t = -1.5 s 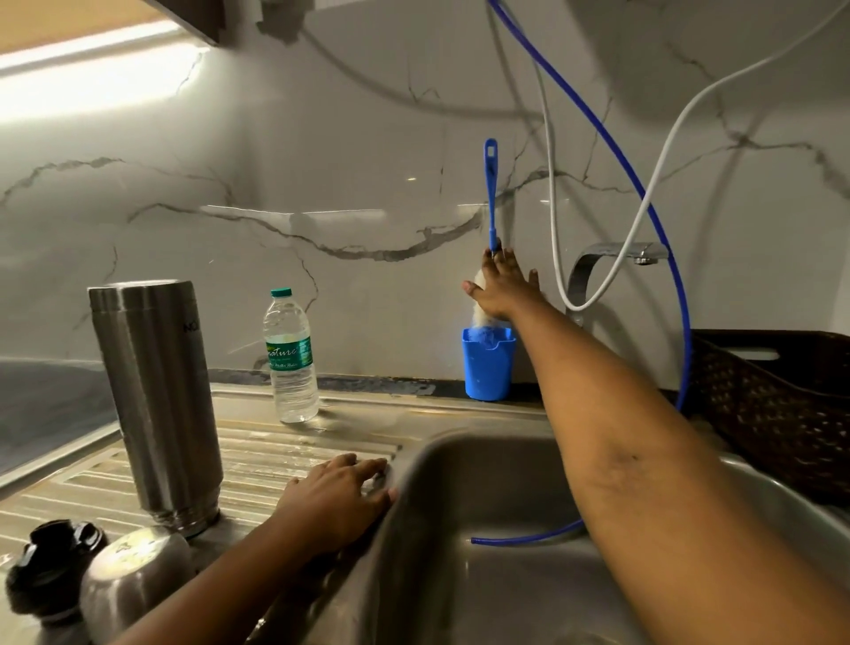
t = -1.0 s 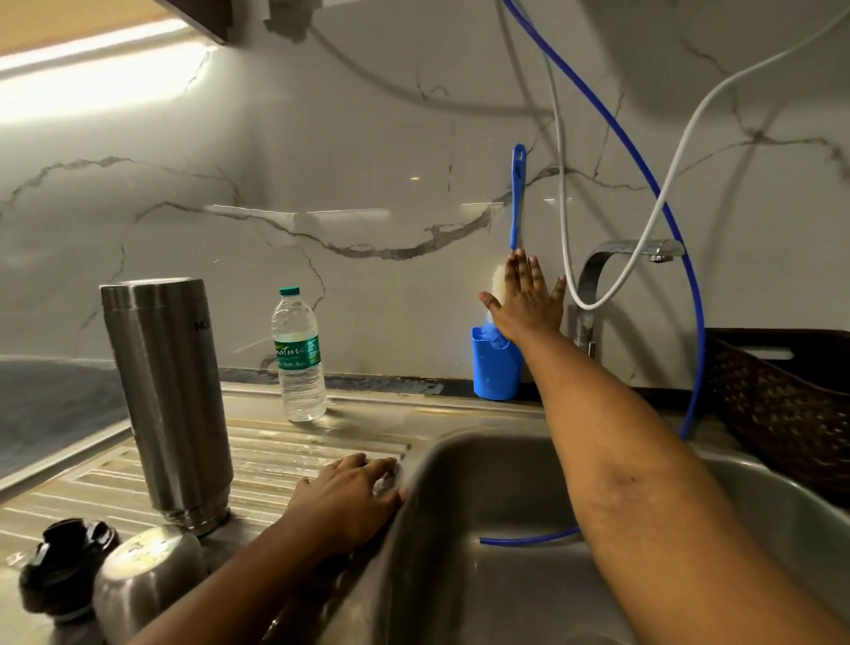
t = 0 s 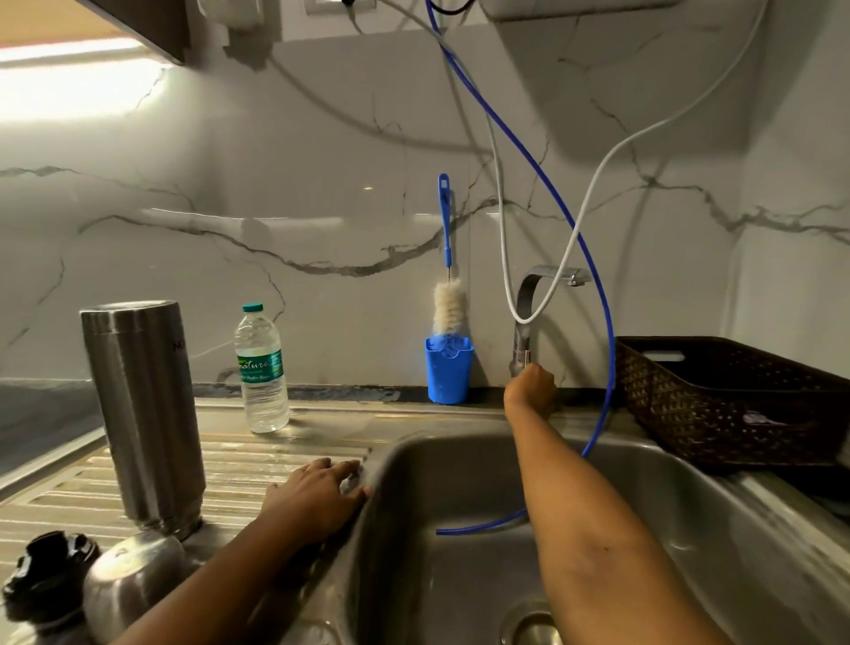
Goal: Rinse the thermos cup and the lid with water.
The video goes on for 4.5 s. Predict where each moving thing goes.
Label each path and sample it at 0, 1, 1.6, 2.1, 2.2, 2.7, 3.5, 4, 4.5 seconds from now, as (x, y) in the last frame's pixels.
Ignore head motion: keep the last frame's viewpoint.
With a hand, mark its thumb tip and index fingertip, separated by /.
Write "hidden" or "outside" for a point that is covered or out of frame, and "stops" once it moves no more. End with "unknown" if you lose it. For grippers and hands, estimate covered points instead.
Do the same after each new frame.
stainless steel thermos flask: (146, 415) (146, 415) (146, 415) (180, 398) (218, 363) (515, 397) (556, 435) (558, 417) (531, 420)
left hand: (372, 484)/(358, 454) (374, 479)/(357, 446) (102, 480)/(51, 462) (192, 455)/(167, 411) (227, 424)/(199, 374) (502, 439)/(469, 443) (501, 488)/(506, 498) (495, 458)/(501, 455) (463, 440)/(468, 460)
right hand: (524, 378)/(527, 380) (483, 405)/(516, 363) (220, 382)/(254, 348) (126, 350)/(208, 305) (174, 315)/(254, 275) (539, 343)/(573, 333) (573, 385)/(611, 380) (594, 374)/(631, 375) (577, 390)/(598, 377)

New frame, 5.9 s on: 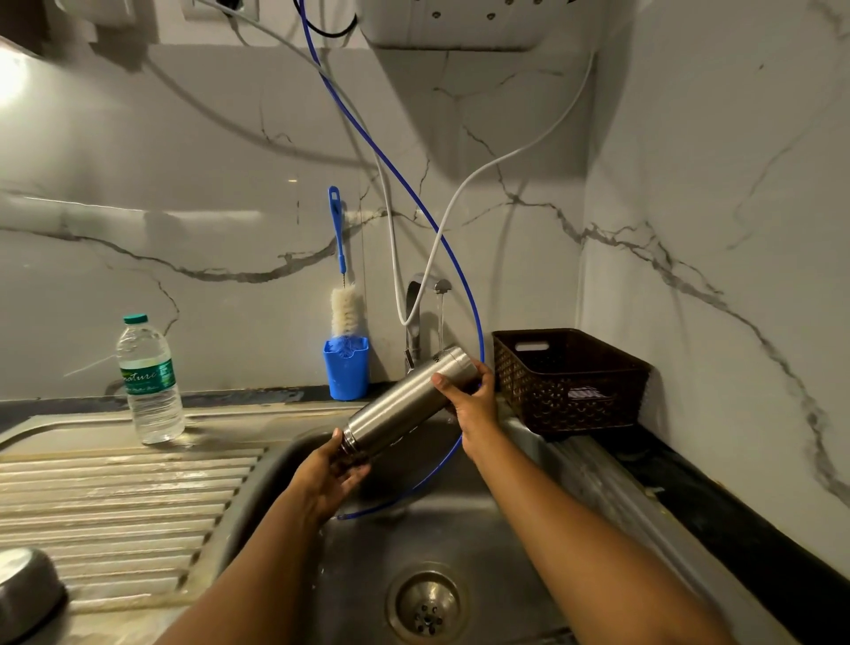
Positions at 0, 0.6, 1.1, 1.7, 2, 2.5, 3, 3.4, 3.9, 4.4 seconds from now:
stainless steel thermos flask: (408, 404) (402, 418) (412, 416) (408, 415) (407, 419) (403, 420) (422, 409) (438, 439) (465, 489) (469, 486)
left hand: (344, 431)/(357, 440) (348, 453)/(367, 473) (358, 445)/(374, 467) (352, 451)/(368, 459) (358, 457)/(378, 477) (356, 459)/(371, 474) (362, 444)/(360, 426) (371, 429)/(374, 425) (451, 442)/(424, 430) (459, 440)/(441, 428)
right hand: (431, 380)/(464, 361) (423, 385)/(456, 373) (443, 379)/(472, 377) (430, 376)/(461, 373) (426, 375)/(453, 373) (429, 381)/(458, 374) (465, 359)/(480, 384) (487, 439)/(492, 438) (479, 537)/(490, 508) (464, 504)/(472, 492)

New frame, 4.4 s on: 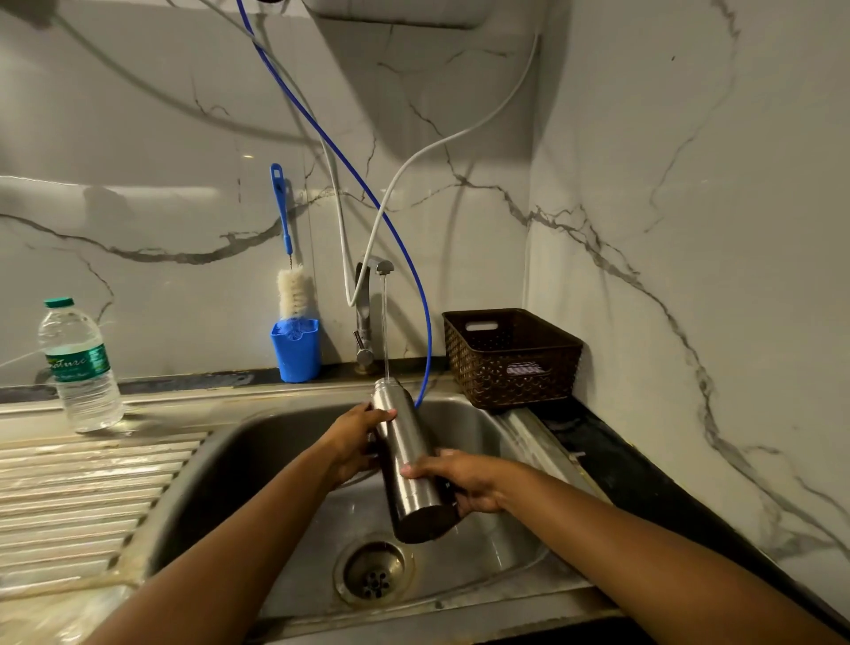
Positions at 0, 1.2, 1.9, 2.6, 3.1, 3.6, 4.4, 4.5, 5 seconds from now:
stainless steel thermos flask: (409, 459) (406, 445) (406, 440) (394, 423) (397, 433) (387, 413) (392, 443) (381, 410) (389, 440)
left hand: (400, 416)/(386, 405) (404, 411)/(384, 422) (398, 398)/(383, 411) (394, 398)/(378, 404) (368, 406)/(371, 398) (253, 494)/(234, 440) (223, 494)/(209, 443) (217, 492)/(210, 442) (217, 489)/(210, 442)
right hand: (400, 475)/(412, 465) (390, 458)/(415, 434) (387, 458)/(416, 433) (394, 468)/(415, 418) (370, 418)/(392, 414) (366, 403)/(413, 366) (363, 435)/(403, 363) (361, 400)/(413, 337) (362, 429)/(400, 355)

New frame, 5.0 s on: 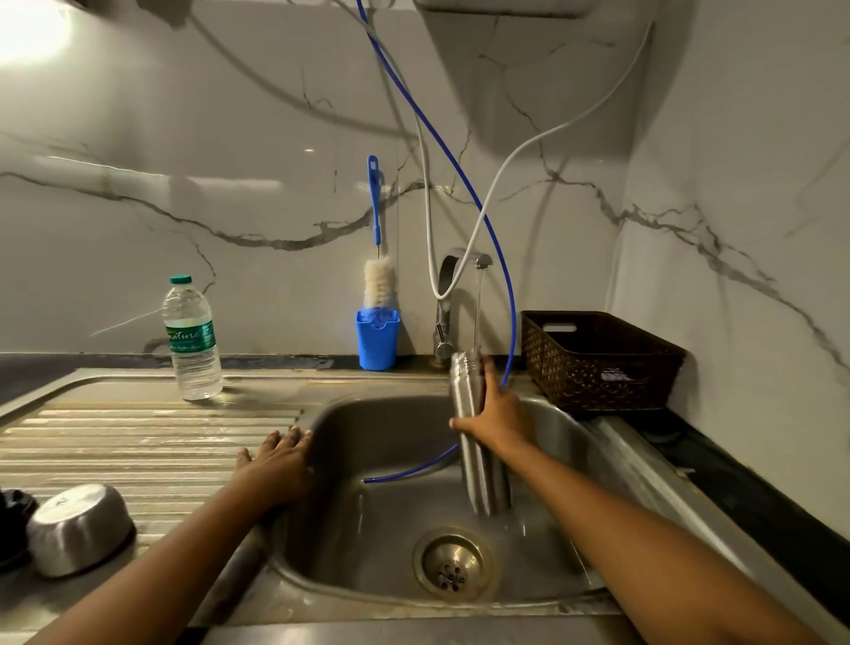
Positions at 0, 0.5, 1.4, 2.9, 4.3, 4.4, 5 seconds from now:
stainless steel thermos flask: (477, 435) (484, 446) (488, 425) (480, 443) (485, 440) (479, 415) (457, 434)
left hand: (315, 466)/(307, 420) (334, 469)/(307, 419) (329, 474)/(308, 421) (314, 477)/(309, 422) (312, 475)/(308, 422) (313, 475)/(309, 423) (319, 474)/(312, 422)
right hand: (450, 422)/(491, 351) (455, 425)/(494, 355) (449, 458)/(401, 428) (453, 426)/(492, 346) (454, 423)/(489, 345) (453, 402)/(500, 327) (459, 466)/(431, 382)

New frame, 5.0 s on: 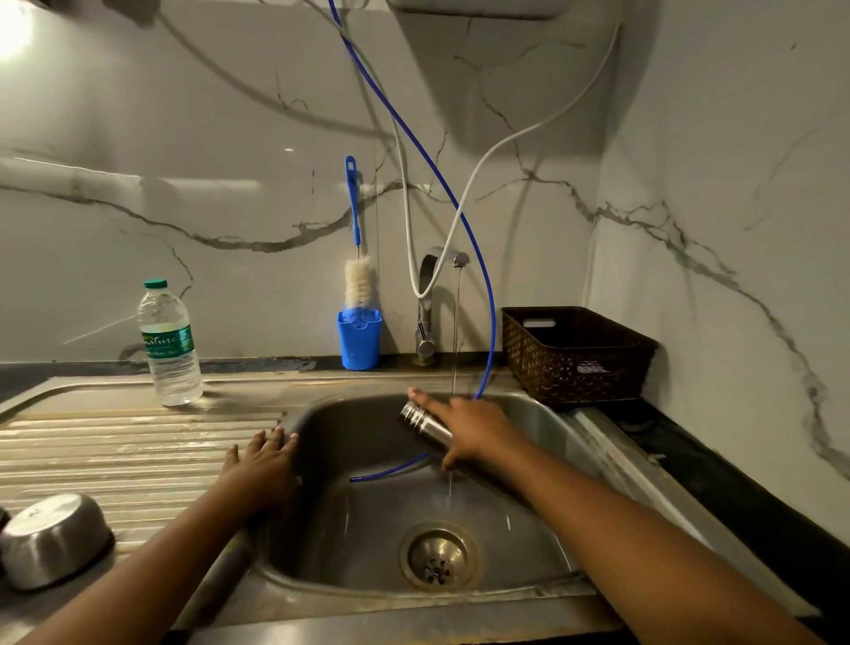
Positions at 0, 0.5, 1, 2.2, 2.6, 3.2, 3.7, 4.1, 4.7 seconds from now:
stainless steel thermos flask: (438, 430) (443, 380) (406, 358) (386, 350) (390, 362) (243, 288) (122, 361) (129, 379) (120, 380)
left hand: (302, 474)/(295, 423) (369, 468)/(364, 431) (384, 460)/(377, 430) (407, 422)/(384, 387) (401, 424)/(382, 396) (237, 365)/(222, 314) (120, 439)/(104, 354) (119, 452)/(105, 365) (111, 450)/(105, 392)
right hand: (441, 461)/(411, 380) (432, 422)/(371, 398) (396, 398)/(346, 389) (372, 342)/(400, 305) (375, 344)/(400, 313) (218, 274)/(246, 249) (93, 359)/(126, 329) (96, 378)/(128, 346) (92, 386)/(135, 354)

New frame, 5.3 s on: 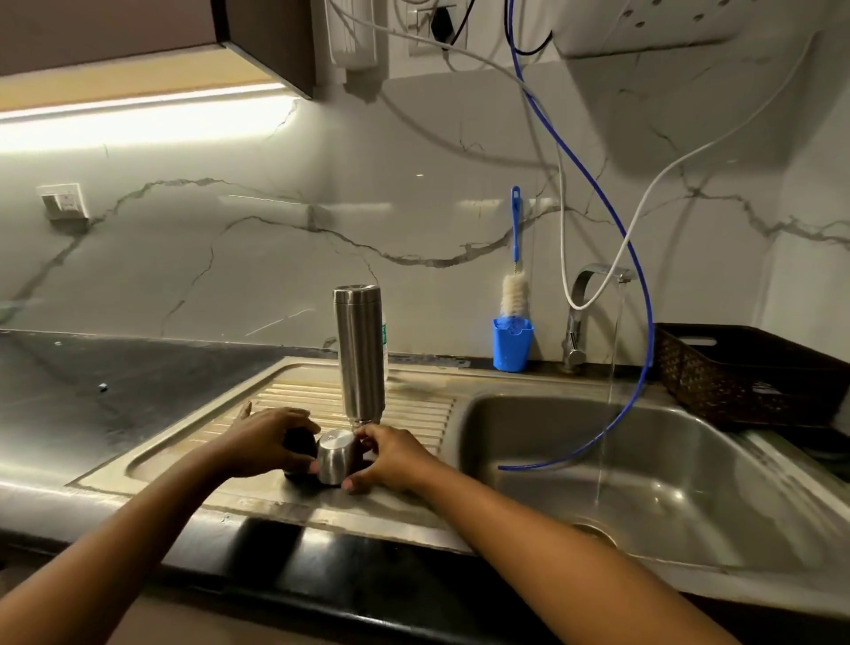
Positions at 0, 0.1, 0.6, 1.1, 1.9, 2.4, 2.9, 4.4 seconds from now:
steel thermos cup lid: (337, 456) (339, 458) (497, 389) (607, 403) (615, 399) (614, 392) (607, 388) (608, 400)
left hand: (320, 459)/(323, 425) (325, 451)/(329, 432) (487, 391)/(488, 370) (601, 400)/(597, 390) (603, 394)/(605, 386) (611, 397)/(606, 385) (599, 386)/(611, 398) (595, 397)/(598, 385)
right hand: (342, 486)/(349, 434) (341, 481)/(349, 434) (497, 406)/(501, 370) (614, 416)/(616, 394) (613, 409)/(624, 386) (615, 399)/(627, 381) (610, 391)/(628, 376) (618, 403)/(618, 388)

